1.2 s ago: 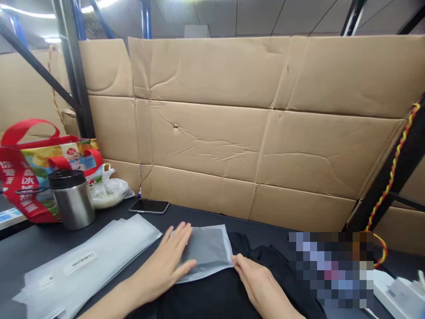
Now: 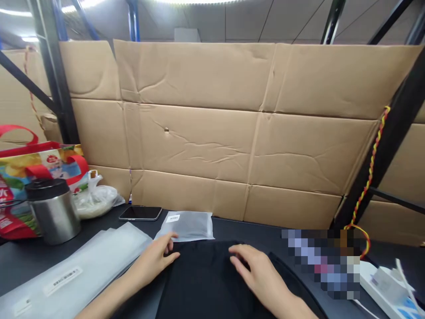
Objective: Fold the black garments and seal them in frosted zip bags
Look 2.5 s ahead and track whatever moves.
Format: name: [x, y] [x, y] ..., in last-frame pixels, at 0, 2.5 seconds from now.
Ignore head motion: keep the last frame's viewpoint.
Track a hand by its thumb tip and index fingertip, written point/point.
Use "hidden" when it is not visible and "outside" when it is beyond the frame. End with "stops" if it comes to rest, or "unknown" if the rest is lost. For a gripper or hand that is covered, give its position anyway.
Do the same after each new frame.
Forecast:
black garment: [209, 282] [226, 290]
left hand: [178, 251]/[179, 246] [179, 259]/[179, 271]

